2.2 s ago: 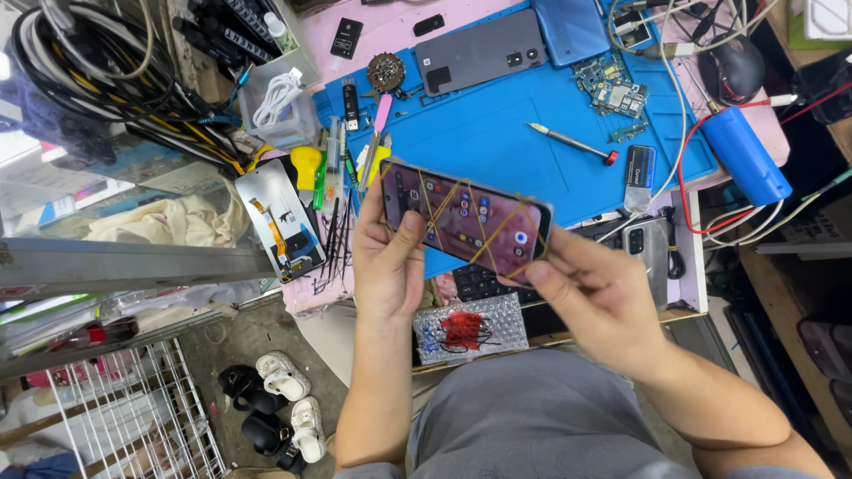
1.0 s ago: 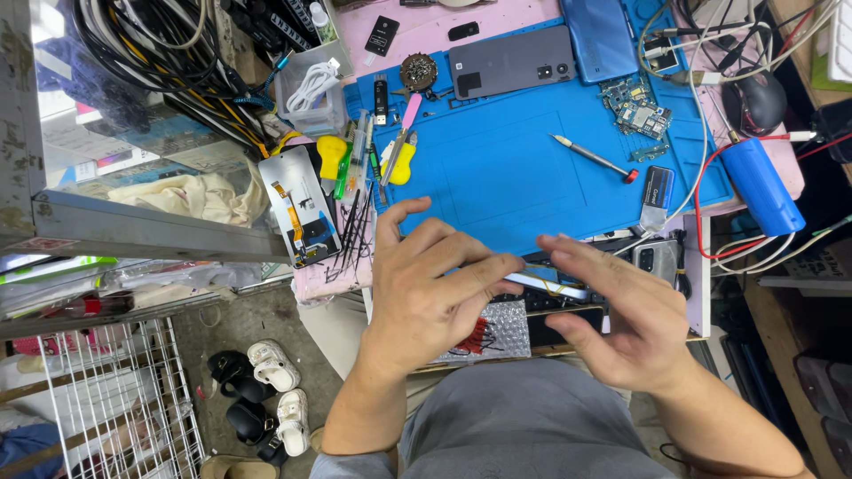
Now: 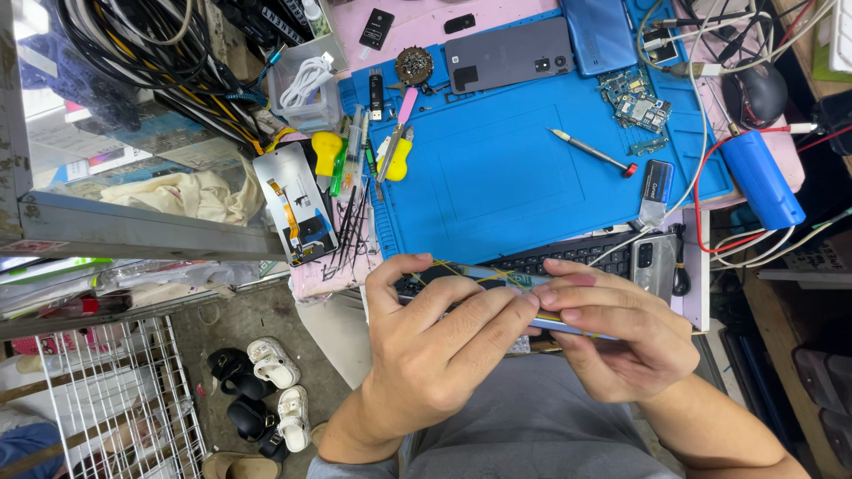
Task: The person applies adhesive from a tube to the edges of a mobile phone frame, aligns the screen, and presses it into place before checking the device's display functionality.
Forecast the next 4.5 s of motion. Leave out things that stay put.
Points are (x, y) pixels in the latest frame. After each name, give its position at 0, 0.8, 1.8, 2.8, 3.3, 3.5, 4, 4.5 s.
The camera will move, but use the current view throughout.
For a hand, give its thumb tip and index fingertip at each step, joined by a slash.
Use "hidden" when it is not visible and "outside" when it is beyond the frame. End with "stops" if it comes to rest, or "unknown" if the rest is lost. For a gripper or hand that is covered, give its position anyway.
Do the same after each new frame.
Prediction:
smartphone with lit pink screen: (513, 301) (526, 294) (524, 316) (534, 220) (541, 235) (546, 231) (562, 197) (557, 198)
left hand: (517, 324)/(525, 295) (486, 324)/(443, 259) (496, 321)/(462, 297) (561, 291)/(554, 275) (526, 306)/(520, 296) (524, 290)/(506, 288) (523, 267)/(509, 284) (498, 255)/(499, 266)
right hand: (553, 321)/(566, 306) (595, 311)/(602, 295) (590, 320)/(585, 303) (629, 238)/(604, 222) (601, 268)/(563, 232) (571, 258)/(544, 217) (580, 207)/(544, 190) (574, 216)/(537, 180)

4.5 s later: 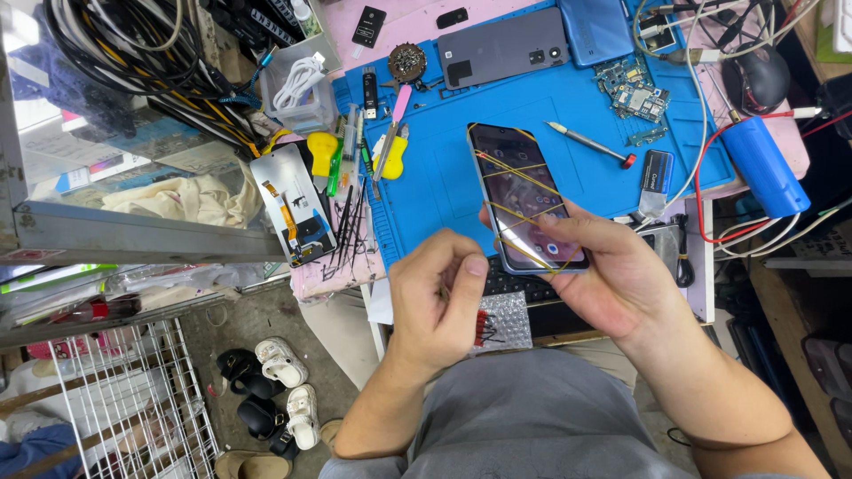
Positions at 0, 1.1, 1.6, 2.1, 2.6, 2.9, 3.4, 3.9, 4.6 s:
smartphone with lit pink screen: (526, 198) (498, 220) (503, 214) (534, 219) stops
bubble wrap pouch with red contents: (495, 323) (495, 323) (495, 323) (495, 323) (495, 323) (495, 323) (495, 323) (491, 309) (530, 320)
left hand: (475, 257)/(478, 268) (478, 271)/(492, 183) (490, 263)/(493, 203) (507, 332)/(516, 292) (510, 331)/(514, 295) (500, 335)/(502, 300) (506, 350)/(498, 299) (489, 326)/(460, 260) (494, 323)/(482, 267)
right hand: (550, 214)/(513, 180) (673, 192)/(674, 184) (811, 210)/(809, 208) (637, 332)/(681, 311) (616, 331)/(627, 300) outside outside (594, 318)/(605, 270) (583, 334)/(586, 310)

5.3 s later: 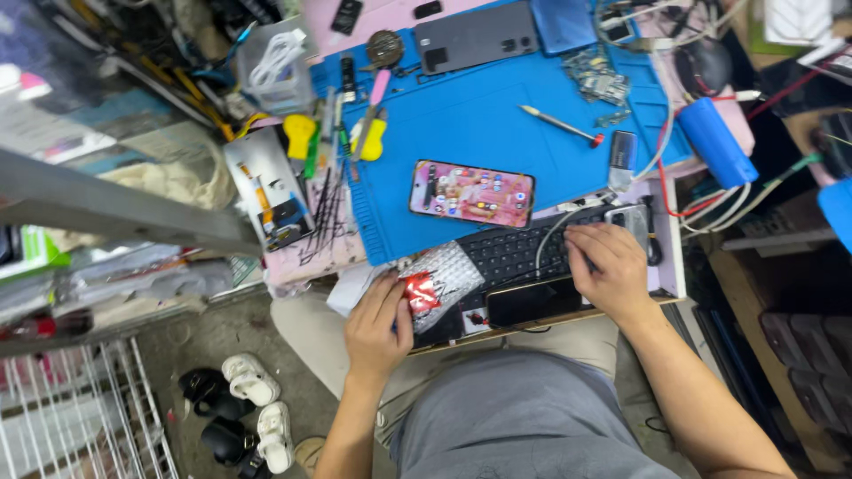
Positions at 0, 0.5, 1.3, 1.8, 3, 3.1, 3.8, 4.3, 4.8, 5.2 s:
smartphone with lit pink screen: (471, 194) (471, 194) (471, 194) (435, 211) (408, 142) stops
bubble wrap pouch with red contents: (429, 286) (405, 301) (385, 334) (385, 334) (385, 334) (385, 334) (423, 298) (411, 296) stops
left hand: (403, 300)/(401, 283) (377, 326)/(378, 318) (446, 286)/(437, 215) (448, 247)/(458, 173) (357, 339)/(321, 326) (394, 357)/(347, 315) (445, 337)/(428, 289) outside/(642, 447) outside (532, 319)/(548, 271)
right hand: (572, 243)/(569, 235) (626, 210)/(626, 206) (573, 255)/(604, 205) (570, 258)/(616, 204) (570, 255)/(606, 214) (568, 249)/(604, 209) (638, 262)/(644, 244) (629, 280)/(629, 266) (635, 270)/(633, 256) outside

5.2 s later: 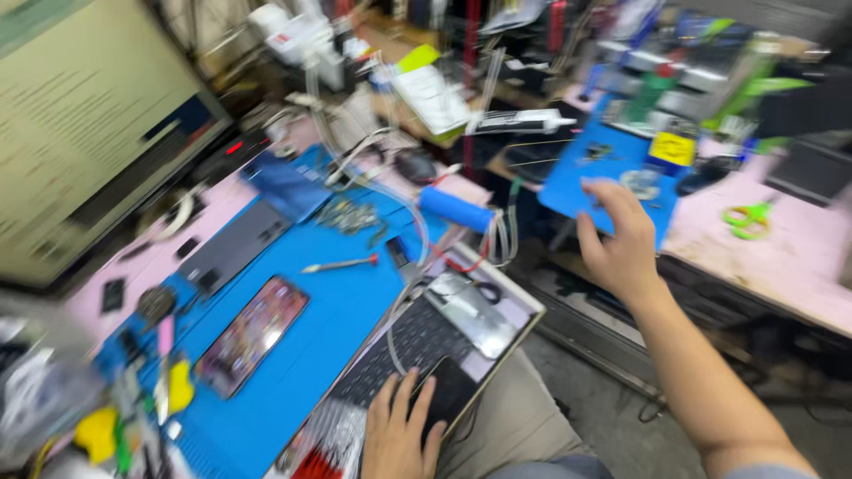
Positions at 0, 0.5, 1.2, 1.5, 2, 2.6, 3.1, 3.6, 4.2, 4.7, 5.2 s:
smartphone with lit pink screen: (252, 337) (252, 337) (252, 337) (252, 337) (252, 337) (252, 337) (261, 310) (313, 332) (314, 332) (306, 333) (295, 340)
white Suxun adhesive tube: hidden hidden hidden (459, 332) (412, 347) (433, 264) (404, 287) (403, 290) (397, 286) (389, 270) (379, 284)
small white tube cap: hidden hidden hidden (392, 405) (340, 398) (283, 391) (211, 432) stops
left hand: (444, 421)/(430, 371) (443, 410)/(438, 373) (450, 416)/(449, 379) (419, 399)/(405, 389) (347, 398)/(365, 412) (306, 389)/(299, 393) (296, 322)/(247, 265) (322, 360)/(274, 294) (327, 363)/(314, 338) (323, 357)/(300, 342) (311, 363)/(293, 359)
right hand: (584, 215)/(588, 187) outside unknown

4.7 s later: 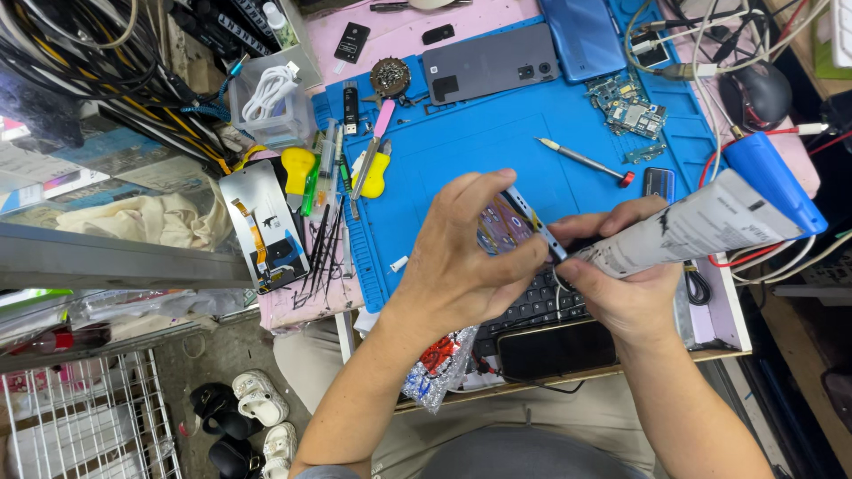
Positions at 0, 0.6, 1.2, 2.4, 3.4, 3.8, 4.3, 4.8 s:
smartphone with lit pink screen: (516, 224) (500, 223) (486, 222) (476, 231) (476, 224) stops
white Suxun adhesive tube: (686, 230) (667, 242) (653, 232) (602, 271) (603, 259) (588, 259) (589, 249) (589, 208)
left hand: (530, 267)/(536, 248) (513, 263)/(516, 258) (496, 253)/(513, 255) (455, 206)/(456, 200) (533, 217)/(480, 210) (534, 227)/(474, 207) (513, 216)/(499, 184) (517, 225)/(496, 199)
right hand: (565, 268)/(612, 227) (545, 262)/(594, 234) (534, 259)/(578, 230) (506, 251)/(560, 225) (525, 235)/(559, 221) (506, 236)/(572, 202) (522, 219)/(545, 200) (510, 231)/(533, 207)

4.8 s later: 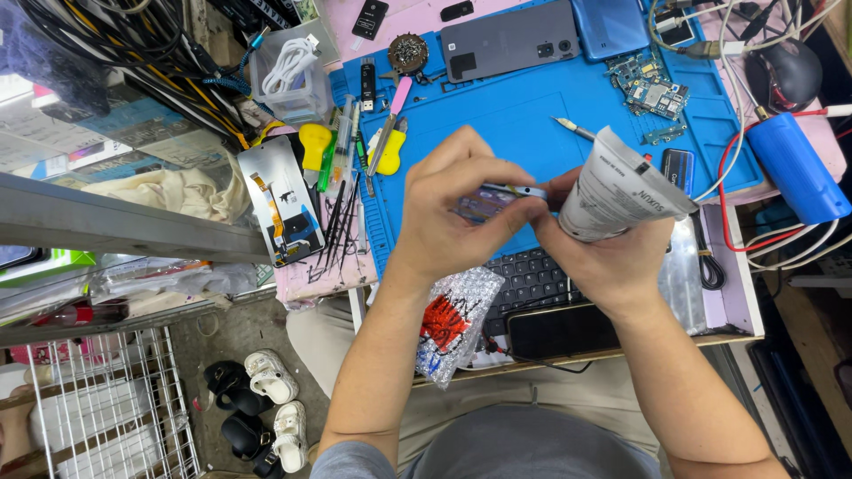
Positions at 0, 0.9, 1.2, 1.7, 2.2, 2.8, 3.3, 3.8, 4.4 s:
white Suxun adhesive tube: (619, 193) (602, 221) (643, 162) (652, 176) (650, 200) (663, 230) (656, 252) (652, 239) (658, 241)
yellow rubber band: hidden (514, 255) (522, 248) (515, 251) (513, 230) (510, 205) stops
left hand: (542, 207)/(522, 179) (548, 196)/(510, 193) (544, 202)/(537, 177) (556, 194)/(527, 180) (537, 238)/(510, 183) (533, 246)/(514, 227) (530, 247)/(512, 238) (522, 236)/(516, 237) (522, 239)/(483, 225)
right hand: (532, 215)/(558, 190) (523, 234)/(544, 206) (543, 213)/(570, 180) (550, 211)/(576, 186) (544, 223)/(573, 200) (552, 239)/(575, 217) (543, 245)/(560, 228) (537, 240)/(564, 219) (540, 241)/(564, 217)

